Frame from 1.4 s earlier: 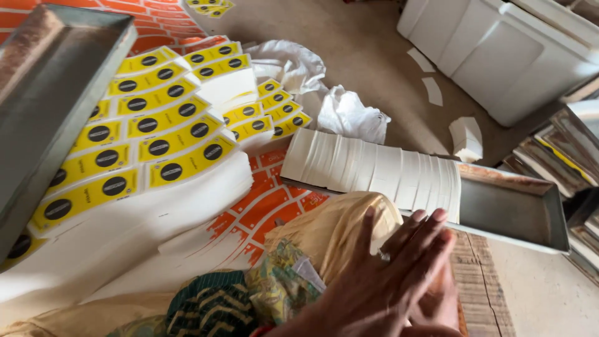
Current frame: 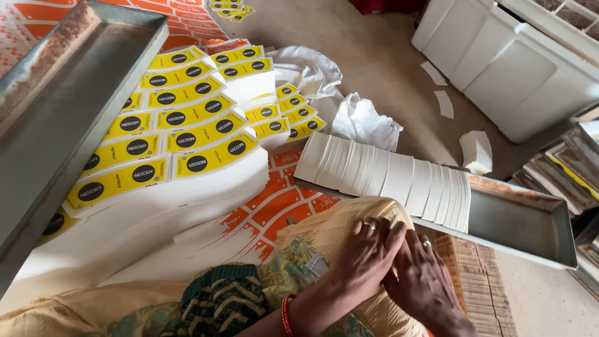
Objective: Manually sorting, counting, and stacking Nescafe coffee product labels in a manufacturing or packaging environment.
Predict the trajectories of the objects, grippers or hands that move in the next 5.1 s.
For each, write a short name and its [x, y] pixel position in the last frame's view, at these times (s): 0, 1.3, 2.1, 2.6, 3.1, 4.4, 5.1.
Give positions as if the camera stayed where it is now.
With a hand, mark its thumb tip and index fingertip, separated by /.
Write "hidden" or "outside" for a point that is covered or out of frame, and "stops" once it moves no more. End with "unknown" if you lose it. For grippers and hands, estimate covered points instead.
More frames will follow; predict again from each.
curved stack of Nescafe labels: hidden [481, 205] [453, 199] [463, 207] hidden hidden hidden
left hand: [385, 280]/[395, 220] [257, 261]/[254, 242] [238, 263]/[236, 254] [247, 263]/[245, 253] [257, 250]/[260, 241] [260, 89]/[255, 65] [262, 83]/[259, 66]
right hand: [383, 269]/[396, 230] [479, 204]/[497, 203] [456, 186]/[469, 173] [448, 186]/[461, 169] unknown

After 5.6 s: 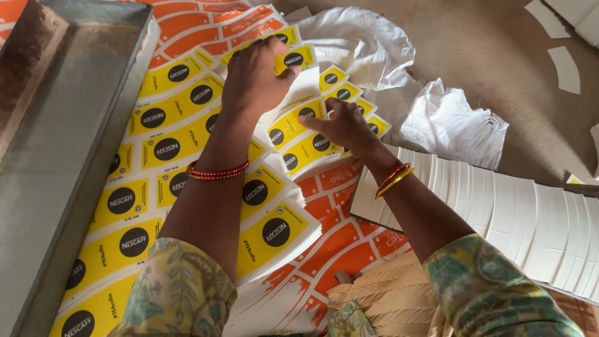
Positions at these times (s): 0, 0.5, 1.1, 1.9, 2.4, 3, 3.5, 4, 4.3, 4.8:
double bundle of yellow Nescafe labels: [301, 139] [303, 138] [300, 139] [305, 141] [314, 164] [398, 65] [357, 105] [361, 108] stops
left hand: [297, 68]/[283, 52] [298, 67]/[286, 53] [296, 53]/[282, 51] [292, 36]/[280, 55] [294, 37]/[281, 55] [283, 42]/[273, 41] [288, 42]/[276, 46] [294, 44]/[281, 47] [295, 44]/[283, 48] [295, 48]/[284, 52]
right hand: [301, 120]/[313, 115] [303, 121]/[317, 102] [302, 132]/[304, 111] [300, 157]/[287, 126] [316, 167]/[311, 149] [393, 71]/[401, 59] [359, 106]/[373, 95] [317, 129]/[325, 129] [308, 127]/[311, 131] [314, 128]/[330, 122]

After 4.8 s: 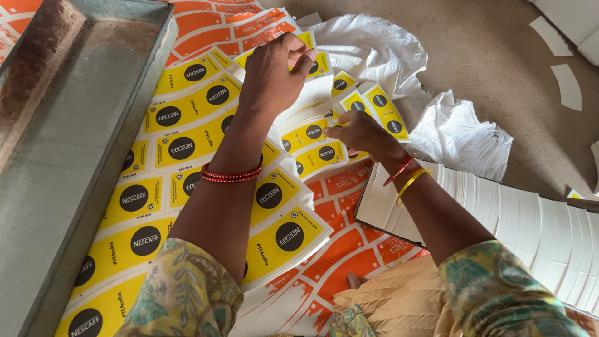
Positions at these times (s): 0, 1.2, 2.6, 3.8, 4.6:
double bundle of yellow Nescafe labels: [314, 147] [310, 142] [304, 140] [305, 151] [373, 165]
left hand: [313, 52]/[302, 55] [313, 55]/[301, 57] [307, 48]/[298, 58] stops
right hand: [324, 132]/[339, 127] [309, 123]/[324, 123] [290, 148]/[294, 127] [303, 151]/[288, 129] [391, 177]/[384, 156]

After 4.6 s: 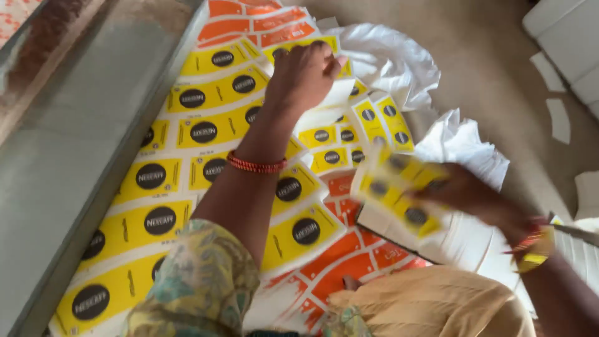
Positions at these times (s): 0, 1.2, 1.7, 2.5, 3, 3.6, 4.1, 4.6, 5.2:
double bundle of yellow Nescafe labels: [402, 189] [386, 133] stops
double bundle of yellow Nescafe labels: [325, 148] [322, 161] [325, 160] [319, 152] [322, 155] [321, 155] [324, 161] [323, 158] [403, 215]
left hand: [339, 62]/[323, 68] [338, 74]/[325, 80] [342, 76]/[328, 81] [338, 71]/[324, 74] [343, 68]/[328, 75] [346, 67]/[331, 74] [345, 70]/[329, 76] [340, 71]/[324, 77] [336, 70]/[320, 77]
right hand: [406, 200]/[399, 179] [333, 161]/[345, 150] [330, 150]/[328, 148] [308, 143]/[316, 140] [318, 141]/[324, 139] [309, 145]/[305, 133] [314, 166]/[305, 140] [317, 155]/[313, 144] [411, 228]/[408, 215]

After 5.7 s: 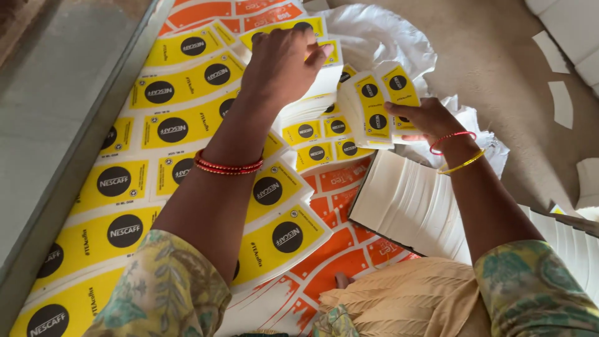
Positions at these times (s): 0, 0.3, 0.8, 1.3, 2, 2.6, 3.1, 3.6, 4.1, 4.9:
thin bundle of yellow Nescafe labels: [302, 132] [302, 132] [302, 132] [302, 132] [306, 130] [313, 121] [387, 108] [390, 49] [359, 29] [350, 46]
thin bundle of yellow Nescafe labels: [314, 154] [314, 154] [315, 154] [316, 149] [315, 147] [320, 149] [404, 147] [430, 79] [549, 70] [339, 45]
left hand: [328, 48]/[312, 52] [328, 49]/[312, 53] [330, 46]/[314, 53] [331, 45]/[316, 50] [333, 47]/[317, 53] [332, 45]/[315, 52] [379, 104]/[376, 90] [378, 47]/[373, 70] [355, 19]/[372, 47] [348, 18]/[366, 29]
right hand: [389, 105]/[391, 110] [387, 111]/[419, 97] [318, 163]/[334, 141] [321, 147]/[322, 143] [311, 130]/[318, 135] [335, 126]/[340, 133] [415, 98]/[424, 97] [424, 72]/[421, 74] [519, 71]/[515, 74] [402, 122]/[404, 131]

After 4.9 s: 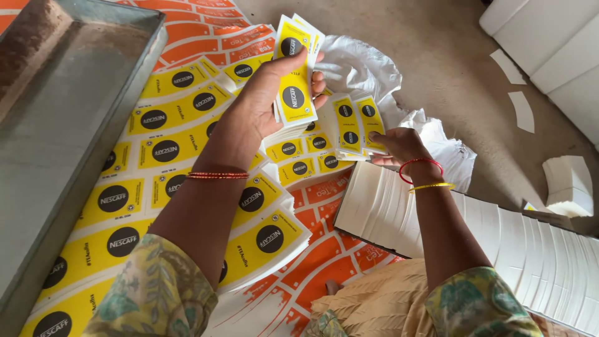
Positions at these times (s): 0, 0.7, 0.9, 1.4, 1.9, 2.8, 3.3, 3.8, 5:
double bundle of yellow Nescafe labels: [358, 124] [354, 120] [353, 122] [348, 119] [333, 118] [324, 191] [209, 227] [286, 243] [251, 266]
thin bundle of yellow Nescafe labels: [301, 73] [299, 75] [300, 78] [266, 43] [230, 190] [214, 270] hidden hidden hidden
thin bundle of yellow Nescafe labels: [293, 73] [294, 77] [295, 80] [261, 42] [219, 191] [208, 275] hidden hidden hidden
left hand: [303, 48]/[321, 56] [308, 56]/[313, 67] [310, 58]/[315, 69] [269, 25]/[262, 26] [230, 186]/[201, 159] [330, 226]/[298, 170] [225, 273]/[199, 225] outside/[290, 266] [203, 301]/[211, 241]
right hand: [372, 134]/[376, 142] [350, 141]/[376, 143] [346, 145]/[376, 140] [343, 145]/[379, 136] [347, 124]/[360, 127] [384, 213]/[379, 181] [245, 270]/[251, 213] [313, 304]/[342, 248] [294, 256]/[281, 222]

